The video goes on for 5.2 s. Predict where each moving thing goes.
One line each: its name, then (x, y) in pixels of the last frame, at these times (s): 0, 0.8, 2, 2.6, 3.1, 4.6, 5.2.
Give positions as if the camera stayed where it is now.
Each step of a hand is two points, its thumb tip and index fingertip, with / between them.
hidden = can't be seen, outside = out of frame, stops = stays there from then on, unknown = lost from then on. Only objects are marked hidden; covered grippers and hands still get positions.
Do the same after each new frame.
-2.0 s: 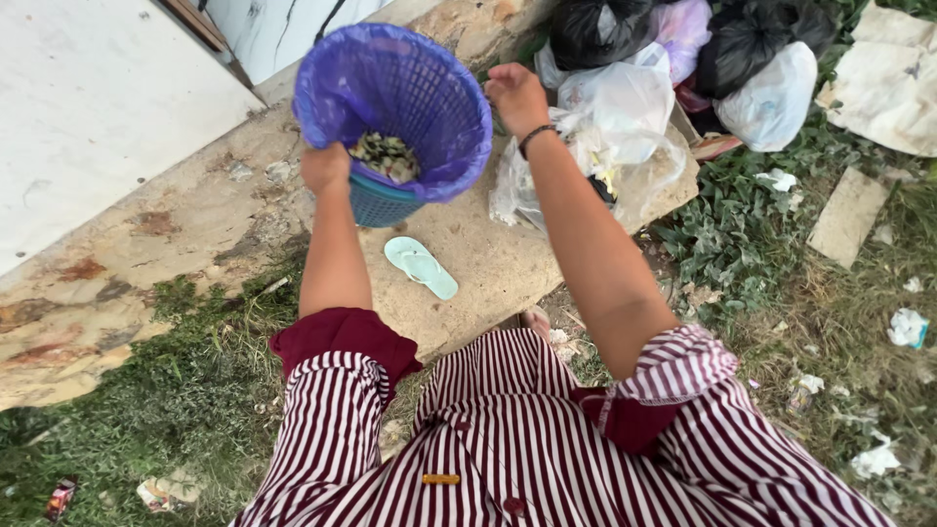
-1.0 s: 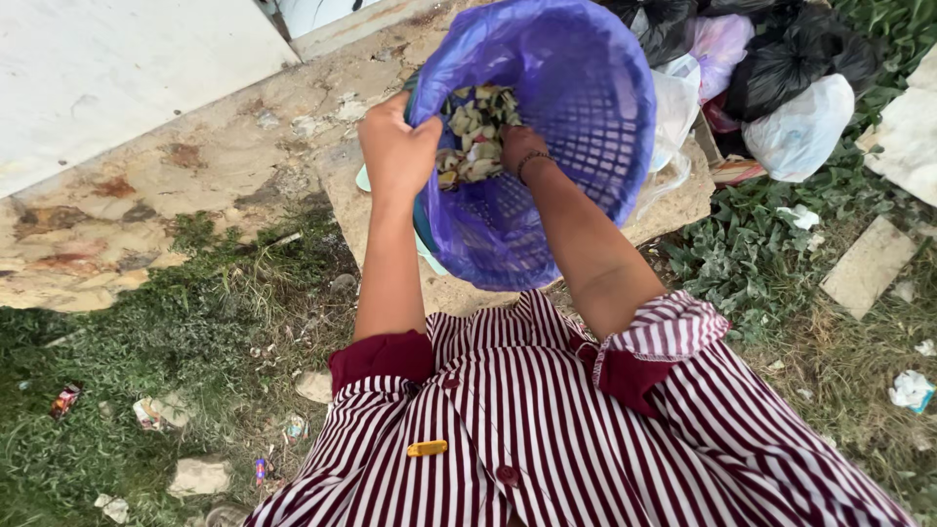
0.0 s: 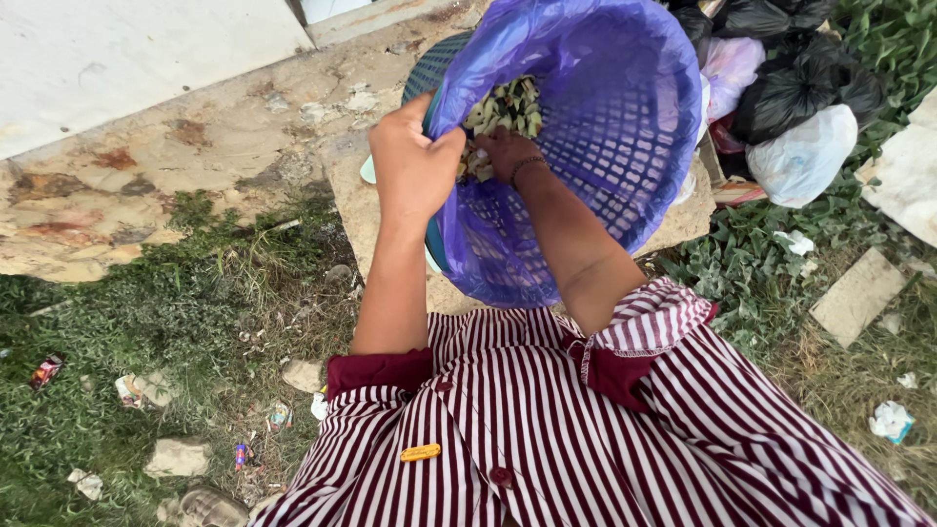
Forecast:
teal waste basket with purple liner: (550, 146) (558, 144) (474, 130) (479, 136) (477, 135) (482, 139) (509, 150)
handful of pale yellow peels: hidden hidden (643, 147) (648, 161) (649, 166) hidden hidden
left hand: (450, 129)/(456, 103) (449, 125)/(454, 95) (410, 146)/(395, 95) (414, 143)/(406, 99) (413, 142)/(403, 96) (415, 146)/(402, 97) (438, 154)/(431, 99)
right hand: (495, 162)/(479, 143) (509, 162)/(503, 146) (641, 155)/(647, 142) (652, 164)/(658, 151) (661, 169)/(668, 159) (657, 179)/(660, 170) (694, 144)/(686, 131)

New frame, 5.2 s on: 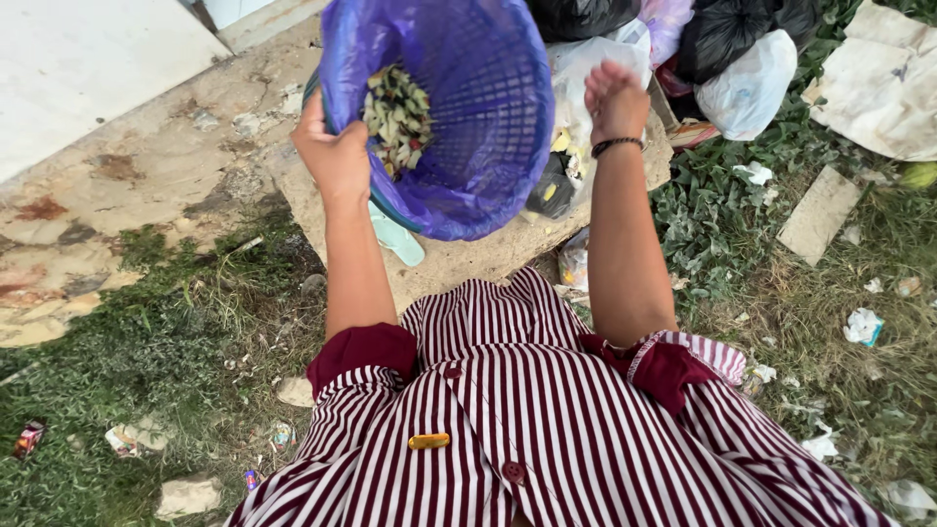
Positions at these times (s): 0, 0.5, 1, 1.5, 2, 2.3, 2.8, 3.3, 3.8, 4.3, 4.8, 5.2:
teal waste basket with purple liner: (432, 108) (495, 108) (540, 107) (543, 112) (523, 105) (461, 96) (402, 99) (410, 101) (463, 115) (512, 128) (521, 125) (521, 122)
pale vegetable scrap: hidden hidden hidden hidden hidden (473, 99) (558, 98) hidden hidden hidden hidden hidden
left hand: (361, 124)/(339, 67) (402, 123)/(393, 58) (423, 127)/(422, 55) (430, 130)/(427, 61) (418, 116)/(412, 56) (388, 111)/(372, 60) (333, 116)/(308, 62) (338, 114)/(309, 66) (378, 122)/(369, 60) (414, 141)/(414, 77) (420, 147)/(428, 81) (417, 144)/(423, 75)
right hand: (619, 77)/(609, 65) (476, 135)/(458, 126) (463, 128)/(449, 113) (462, 132)/(467, 127) (480, 118)/(482, 111) (483, 94)/(485, 94) (576, 98)/(574, 94) (581, 113)/(579, 105) (479, 122)/(480, 120) (470, 147)/(454, 135) (455, 141)/(459, 130) (460, 145)/(462, 137)

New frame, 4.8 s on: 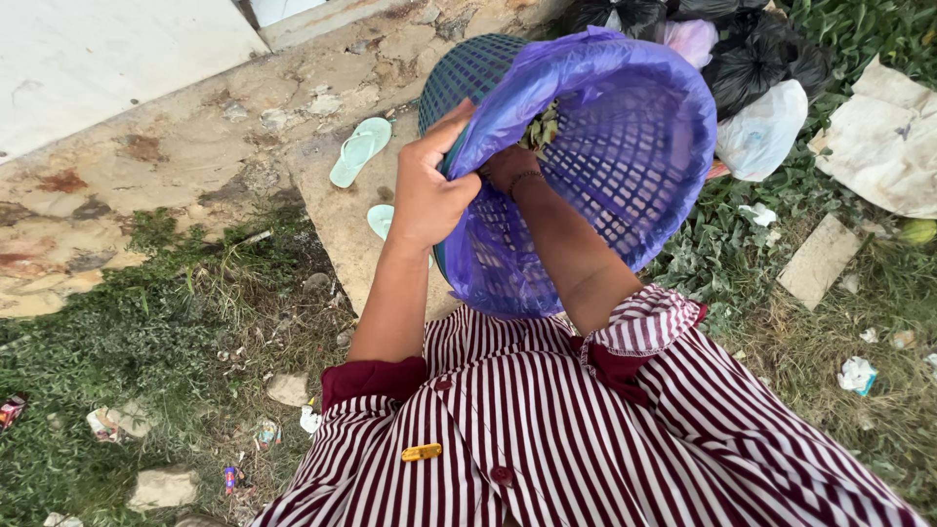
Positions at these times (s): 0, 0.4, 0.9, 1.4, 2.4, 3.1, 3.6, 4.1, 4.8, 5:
teal waste basket with purple liner: (568, 167) (569, 163) (563, 157) (507, 136) (424, 121) (424, 118) (429, 118) (453, 126) (531, 146) (546, 146)
pale vegetable scrap: hidden hidden hidden (499, 146) (592, 125) (596, 141) hidden hidden hidden hidden
left hand: (466, 176)/(483, 114) (464, 173)/(479, 109) (458, 161)/(461, 97) (423, 143)/(414, 98) (360, 135)/(336, 91) (361, 135)/(338, 89) (364, 136)/(340, 89) (383, 140)/(362, 85) (437, 155)/(438, 89) (449, 157)/(452, 91)
right hand: (484, 164)/(489, 152) (488, 168)/(491, 159) (492, 157)/(493, 150) (508, 143)/(514, 135) (600, 130)/(598, 127) (605, 139)/(600, 137) (606, 140)/(601, 136) (622, 106)/(614, 99) (502, 147)/(512, 120) (499, 159)/(524, 114)

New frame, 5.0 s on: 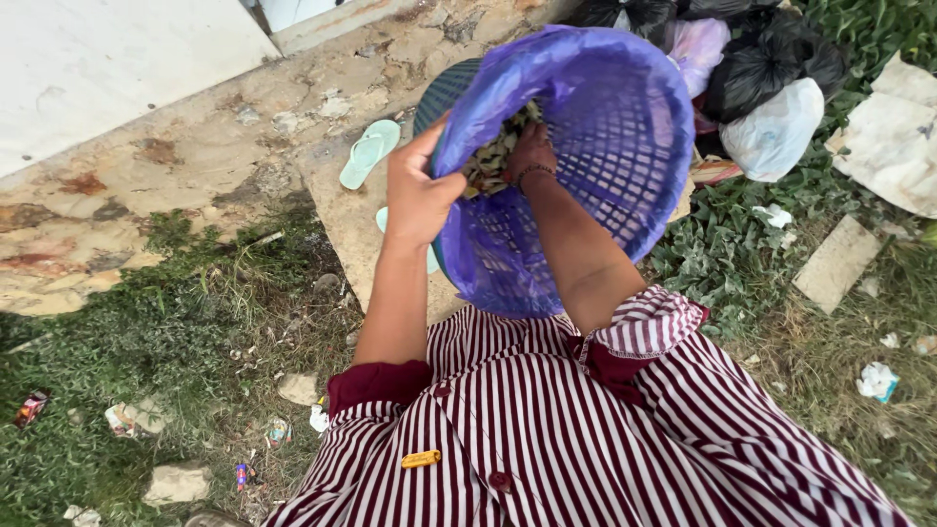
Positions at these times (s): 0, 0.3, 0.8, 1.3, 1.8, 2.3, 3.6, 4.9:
teal waste basket with purple liner: (556, 167) (566, 170) (570, 170) (579, 171) (583, 177) (538, 152) (497, 144) (438, 117)
handful of green vegetable peels: hidden hidden hidden hidden hidden hidden (547, 161) (609, 125)
left hand: (457, 178)/(461, 112) (468, 176)/(474, 112) (475, 179)/(487, 118) (473, 179)/(485, 115) (475, 176)/(479, 112) (451, 157)/(440, 106) (429, 159)/(409, 115) (383, 150)/(344, 111)
right hand: (508, 171)/(534, 126) (506, 168)/(550, 128) (510, 165)/(538, 133) (528, 162)/(553, 136) (537, 164)/(554, 148) (535, 158)/(543, 152) (545, 170)/(536, 147) (619, 110)/(610, 101)

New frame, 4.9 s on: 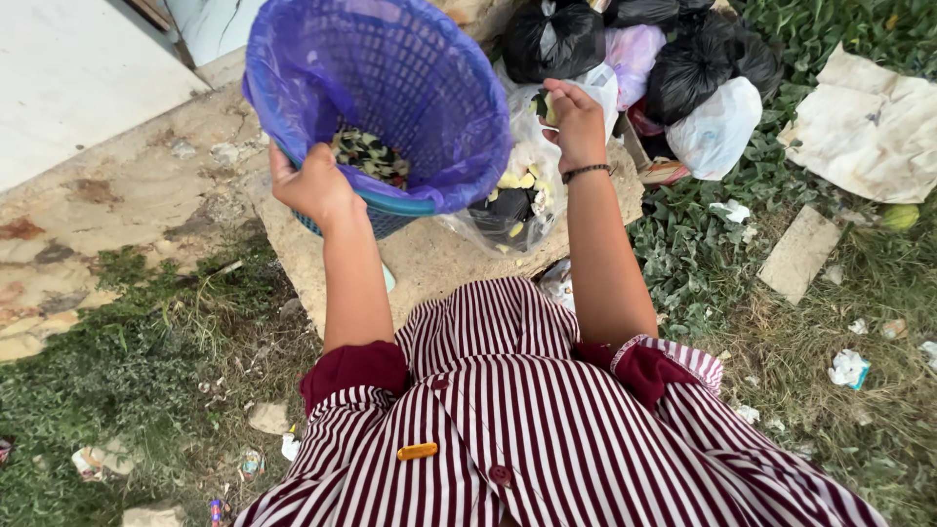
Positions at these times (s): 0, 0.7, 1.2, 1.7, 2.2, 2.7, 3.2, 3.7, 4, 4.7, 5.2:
teal waste basket with purple liner: (378, 114) (348, 112) (346, 120) (358, 115) (356, 118) (359, 119) (371, 116) (425, 141) (455, 153) stops
handful of green vegetable peels: (548, 110) (536, 134) (548, 133) (550, 150) (550, 140) hidden hidden hidden hidden hidden hidden
left hand: (325, 151)/(282, 116) (292, 156)/(260, 123) (290, 158)/(257, 120) (293, 146)/(255, 106) (293, 149)/(255, 106) (295, 150)/(260, 105) (304, 152)/(273, 104) (350, 161)/(330, 101) (371, 173)/(354, 113) (367, 183)/(356, 113) (360, 168)/(344, 109)
right hand: (555, 94)/(546, 87) (542, 126)/(541, 119) (555, 121)/(552, 120) (556, 129)/(557, 126) (560, 133)/(557, 128) (562, 136)/(558, 127) (562, 127)/(557, 118) (440, 161)/(431, 151) (444, 171)/(448, 143) (438, 179)/(458, 138) (452, 146)/(461, 137)

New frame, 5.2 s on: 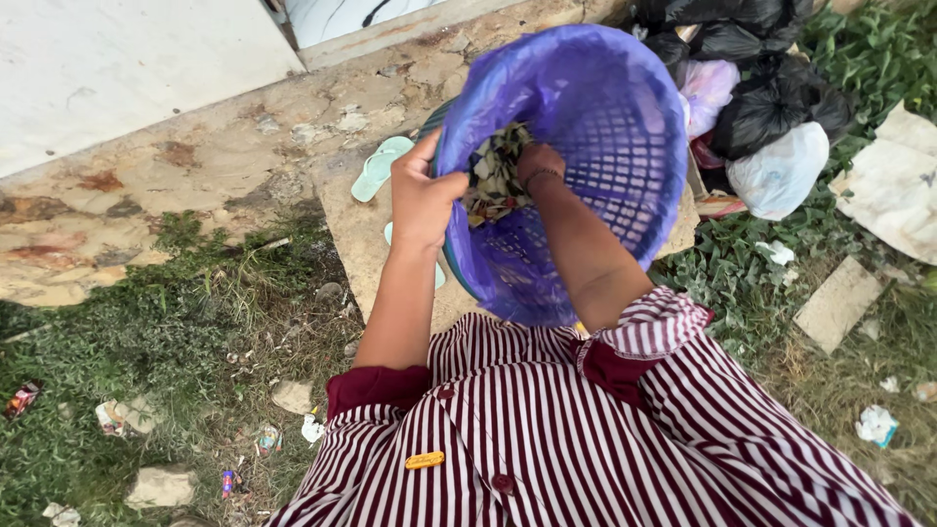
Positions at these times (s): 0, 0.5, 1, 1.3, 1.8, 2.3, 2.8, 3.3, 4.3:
teal waste basket with purple liner: (556, 173) (512, 161) (470, 145) (456, 147) (469, 149) (470, 147) (494, 155) (554, 170) (561, 182)
yellow-green peel piece: hidden (539, 150) (634, 145) (627, 155) hidden hidden hidden hidden hidden
left hand: (462, 179)/(459, 121) (446, 165)/(431, 116) (403, 156)/(390, 107) (392, 158)/(374, 109) (397, 159)/(388, 117) (399, 160)/(387, 114) (424, 164)/(410, 109) (463, 181)/(464, 119) (471, 190)/(479, 131)
right hand: (524, 165)/(534, 157) (543, 151)/(547, 151) (639, 145)/(645, 145) (630, 159)/(637, 158) (622, 164)/(624, 157) (614, 162)/(614, 145) (570, 144)/(557, 127) (512, 178)/(529, 138) (521, 156)/(527, 130)

